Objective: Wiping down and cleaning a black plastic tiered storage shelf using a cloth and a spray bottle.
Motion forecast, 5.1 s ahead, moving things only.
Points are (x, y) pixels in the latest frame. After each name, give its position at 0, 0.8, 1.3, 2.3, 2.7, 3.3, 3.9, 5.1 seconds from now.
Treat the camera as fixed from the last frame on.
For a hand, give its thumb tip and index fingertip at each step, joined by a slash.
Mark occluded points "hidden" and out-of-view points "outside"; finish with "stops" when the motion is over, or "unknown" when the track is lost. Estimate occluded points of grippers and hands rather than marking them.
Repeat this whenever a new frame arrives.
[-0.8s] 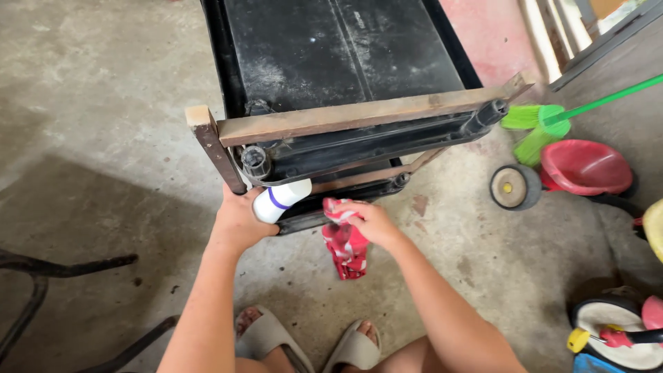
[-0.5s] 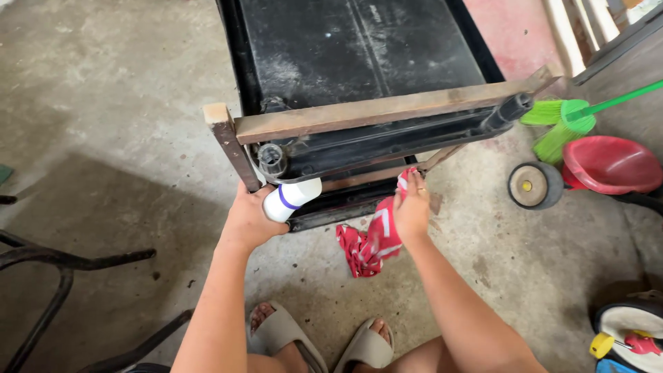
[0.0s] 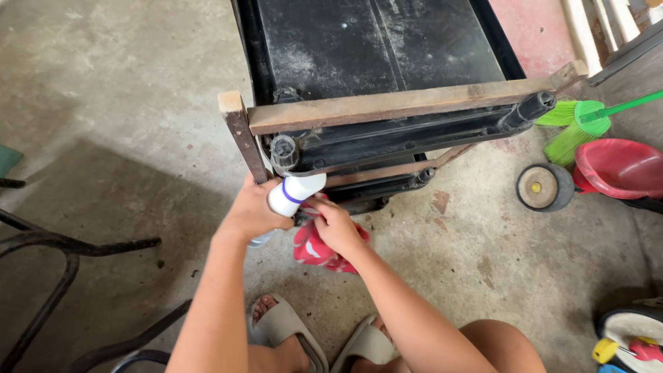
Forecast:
white spray bottle with purple ring: (289, 196) (289, 196) (290, 197) (273, 196) (279, 194) (281, 196) (290, 193) (298, 197)
red cloth with white stripes: (319, 247) (351, 243) (348, 233) (323, 237) (291, 239) (313, 243) (374, 232) (415, 221)
left hand: (290, 228)/(287, 187) (286, 230)/(285, 186) (284, 233)/(285, 191) (277, 228)/(280, 187) (279, 226)/(284, 186) (280, 228)/(282, 188) (287, 227)/(287, 190) (290, 230)/(292, 189)
right hand: (322, 211)/(318, 198) (325, 205)/(321, 196) (367, 193)/(373, 190) (328, 210)/(315, 208) (298, 208)/(299, 203) (315, 219)/(298, 208) (433, 198)/(431, 199) (448, 219)/(441, 208)

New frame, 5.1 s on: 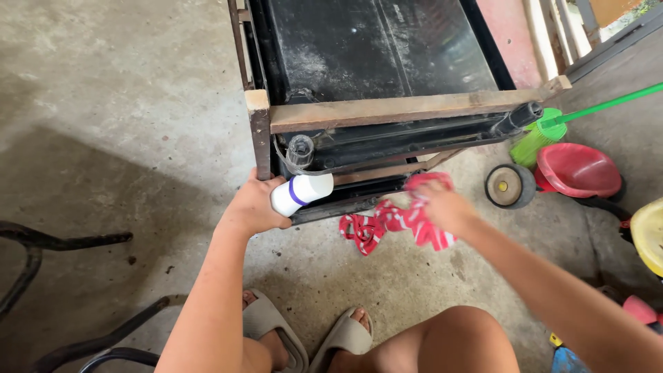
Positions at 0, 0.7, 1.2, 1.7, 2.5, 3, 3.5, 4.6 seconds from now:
white spray bottle with purple ring: (294, 194) (295, 192) (296, 197) (295, 195) (272, 200) stops
red cloth with white stripes: (402, 218) (395, 215) (382, 218) (376, 215) (311, 234) (351, 226) (312, 231) (378, 214)
left hand: (287, 227)/(288, 186) (287, 224)/(287, 190) (286, 229)/(288, 189) (288, 226)/(288, 188) (265, 232)/(275, 201) (267, 233)/(276, 200) (265, 237)/(273, 203) (264, 232)/(274, 196)
right hand: (432, 215)/(426, 205) (428, 209)/(427, 188) (412, 205)/(410, 179) (400, 198)/(406, 180) (310, 213)/(308, 201) (290, 224)/(280, 216) (284, 210)/(280, 200) (418, 194)/(418, 180)

